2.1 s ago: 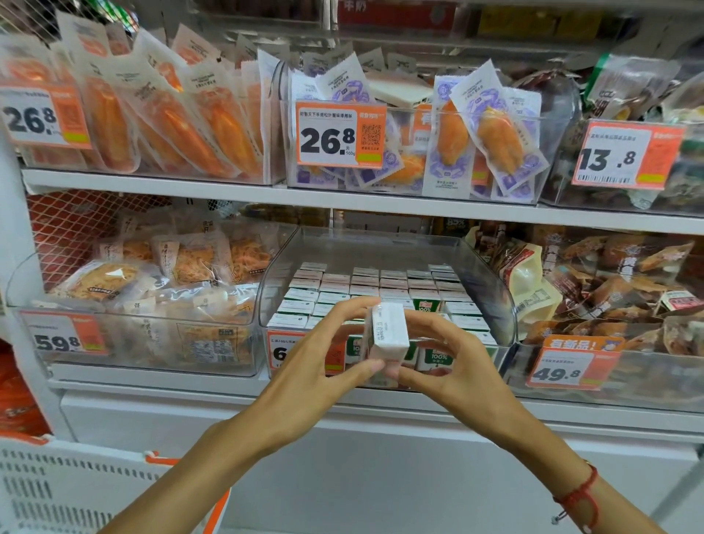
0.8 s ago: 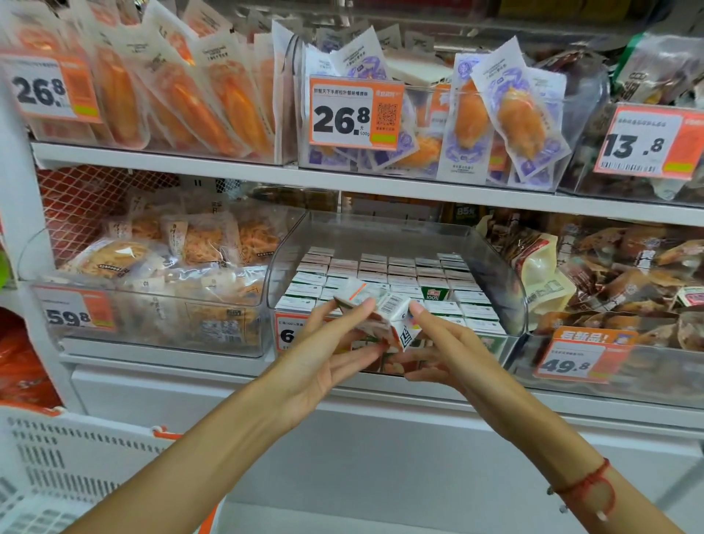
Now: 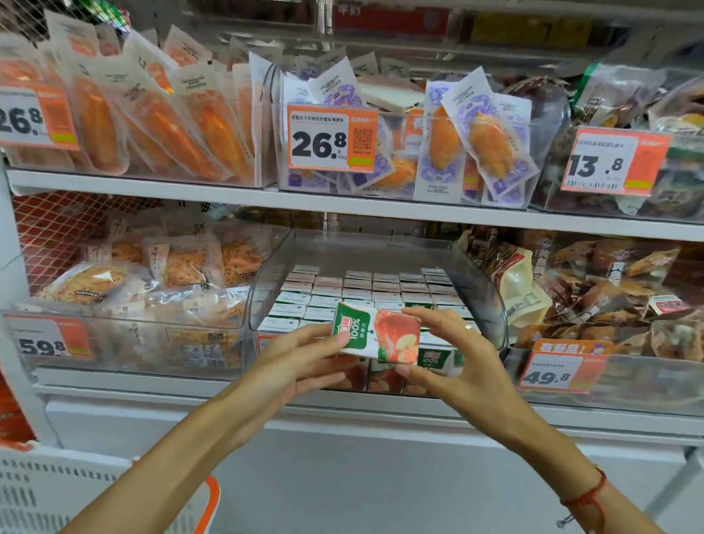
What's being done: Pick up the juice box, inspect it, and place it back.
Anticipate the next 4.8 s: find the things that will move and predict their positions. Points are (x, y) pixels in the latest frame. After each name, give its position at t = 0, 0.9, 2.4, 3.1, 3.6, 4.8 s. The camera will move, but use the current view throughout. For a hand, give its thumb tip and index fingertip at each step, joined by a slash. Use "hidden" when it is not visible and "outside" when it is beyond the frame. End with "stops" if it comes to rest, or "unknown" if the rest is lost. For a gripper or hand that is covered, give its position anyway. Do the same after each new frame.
green and white apple juice box: (377, 334) (435, 286) (424, 311) stops
green and white apple juice box: (417, 301) (417, 301) (417, 301) (417, 300) (420, 283) (358, 335)
left hand: (349, 337)/(352, 328) (433, 285)/(435, 266) (418, 306)/(426, 304) (417, 302)/(415, 292) (423, 271)/(418, 262) (345, 329)/(358, 325)
right hand: (400, 368)/(401, 307) (498, 339)/(505, 305) (495, 334)/(501, 301) (496, 334)/(500, 301) (494, 339)/(502, 305) (371, 334)/(353, 334)

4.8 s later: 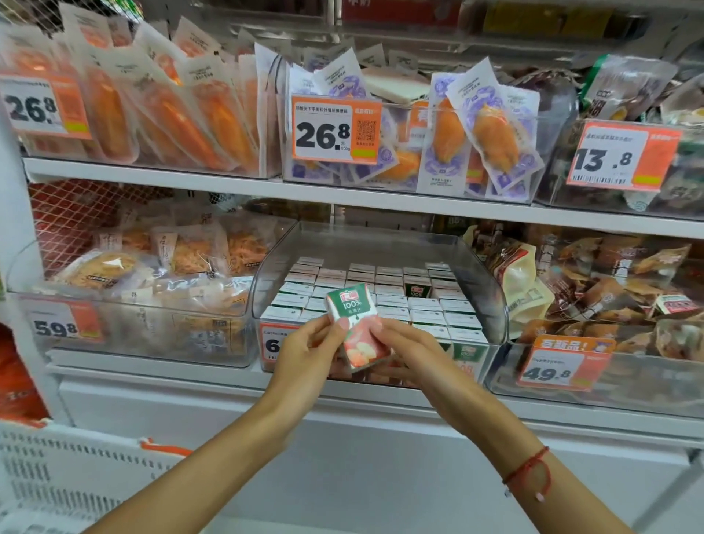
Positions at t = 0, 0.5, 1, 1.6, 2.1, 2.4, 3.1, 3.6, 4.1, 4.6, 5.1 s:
green and white apple juice box: (357, 325) (344, 321) (356, 338) (345, 321) (345, 323) (354, 324) (347, 328) (338, 320) (354, 317) (360, 314) (376, 317)
left hand: (345, 319)/(357, 315) (332, 311)/(337, 309) (356, 323)/(355, 317) (340, 309)/(348, 307) (342, 316)/(342, 314) (339, 314)/(347, 309) (348, 313)/(345, 313) (331, 301)/(354, 309) (356, 321)/(351, 295) (355, 339)/(354, 292) (363, 347)/(371, 288)
right hand: (370, 325)/(353, 325) (346, 350)/(361, 312) (369, 317)/(361, 335) (355, 336)/(343, 320) (340, 359)/(359, 313) (369, 319)/(356, 328) (343, 353)/(358, 322) (352, 333)/(350, 329) (369, 331)/(377, 322) (390, 320)/(384, 308) (405, 313)/(392, 305)

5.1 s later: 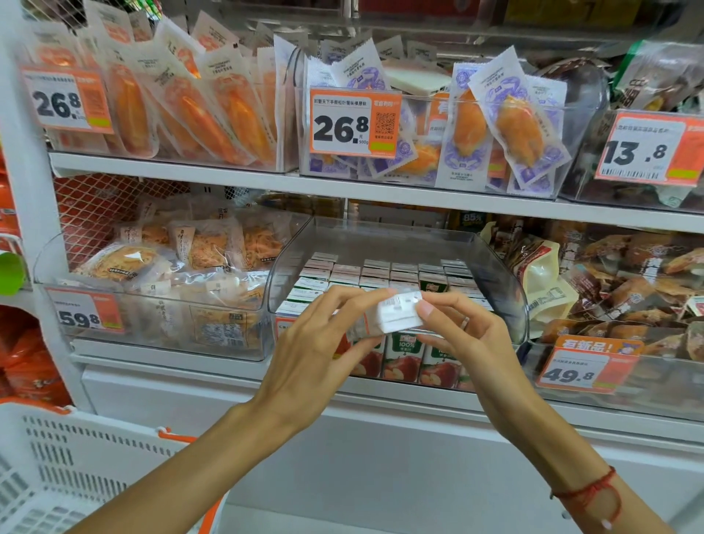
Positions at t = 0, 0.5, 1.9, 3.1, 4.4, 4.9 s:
green and white apple juice box: (394, 313) (362, 301) (392, 312) (439, 281) (436, 290) (436, 290)
green and white apple juice box: (432, 283) (432, 283) (432, 283) hidden (433, 279) (415, 256)
left hand: (379, 343)/(389, 284) (350, 294)/(335, 261) (418, 347)/(370, 284) (446, 287)/(442, 265) (435, 284)/(429, 273) (404, 240)/(397, 238)
right hand: (424, 309)/(410, 301) (382, 336)/(381, 283) (403, 309)/(393, 302) (504, 297)/(518, 269) (505, 297)/(515, 273) (500, 287)/(505, 266)

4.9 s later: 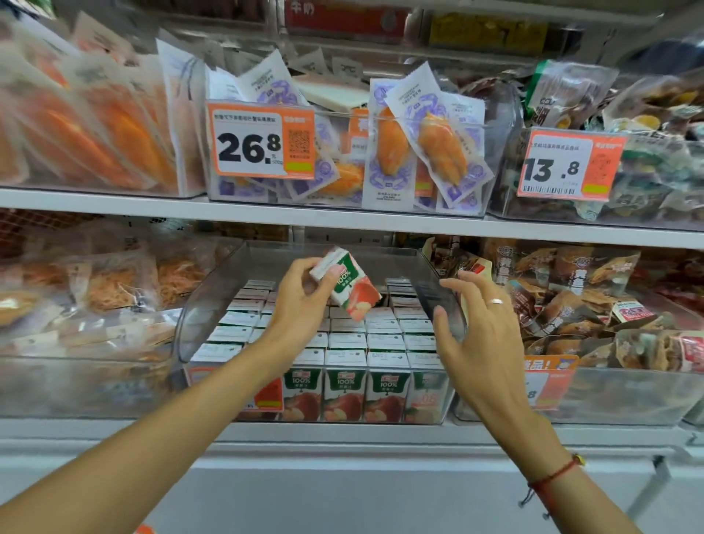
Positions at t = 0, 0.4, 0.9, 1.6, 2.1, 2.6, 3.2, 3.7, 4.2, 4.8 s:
green and white apple juice box: (347, 284) (313, 380) (295, 367) (289, 394) (297, 366) (294, 366) (319, 384) (298, 350) (294, 372) (305, 366)
left hand: (334, 266)/(329, 263) (291, 329)/(300, 333) (278, 341)/(298, 347) (300, 367)/(302, 344) (305, 361)/(298, 342) (287, 355)/(295, 335) (312, 405)/(308, 356) (288, 364)/(282, 317) (280, 340)/(301, 336) (299, 343)/(300, 363)
right hand: (437, 311)/(440, 288) (315, 334)/(301, 373) (310, 386)/(303, 357) (313, 369)/(309, 385) (288, 406)/(318, 359) (307, 388)/(310, 360) (323, 401)/(340, 364) (327, 388)/(317, 320) (310, 388)/(311, 350) (323, 352)/(323, 345)

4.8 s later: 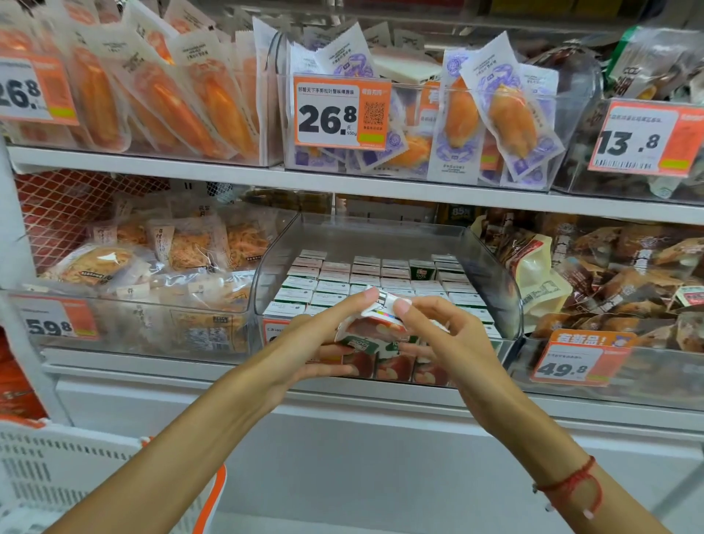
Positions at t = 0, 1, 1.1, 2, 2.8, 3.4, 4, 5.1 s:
green and white apple juice box: (381, 318) (398, 258) (408, 247) (425, 272) (427, 282) stops
orange and white juice box: (422, 270) hidden hidden hidden (421, 265) (411, 272) (379, 349) (367, 337)
left hand: (377, 296)/(374, 316) (383, 263)/(376, 248) (400, 250)/(389, 232) (425, 279)/(430, 275) (424, 264)/(424, 254) (401, 242)/(400, 244) (362, 334)/(359, 322) (362, 323)/(365, 316)
right hand: (397, 306)/(390, 304) (459, 294)/(461, 272) (492, 302)/(498, 272) (501, 300)/(507, 270) (504, 300)/(493, 285) (480, 298)/(483, 283) (386, 319)/(373, 337) (378, 320)/(374, 323)

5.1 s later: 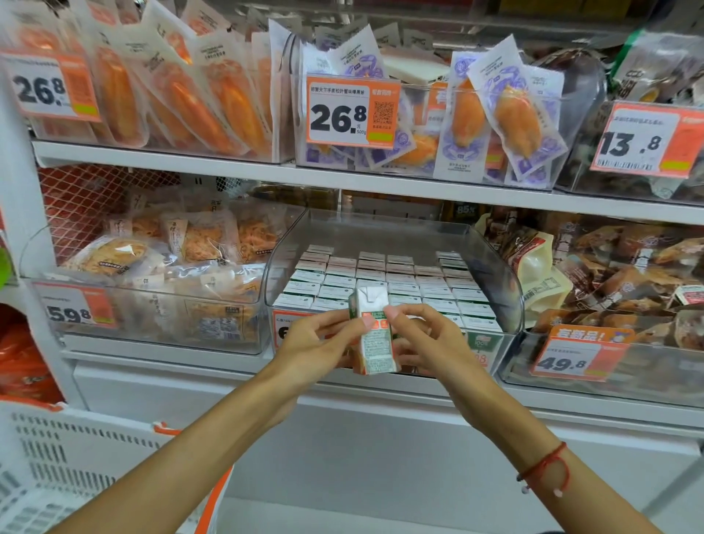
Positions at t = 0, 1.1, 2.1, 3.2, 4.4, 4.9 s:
orange and white juice box: (373, 328) (364, 321) (349, 308) (377, 307) (426, 234) (427, 258)
left hand: (369, 315)/(371, 308) (371, 306)/(362, 300) (344, 281)/(336, 273) (366, 286)/(358, 287) (419, 242)/(412, 219) (432, 262)/(434, 248)
right hand: (384, 312)/(380, 315) (359, 335)/(375, 313) (371, 338)/(358, 295) (405, 302)/(375, 313) (518, 291)/(525, 265) unknown

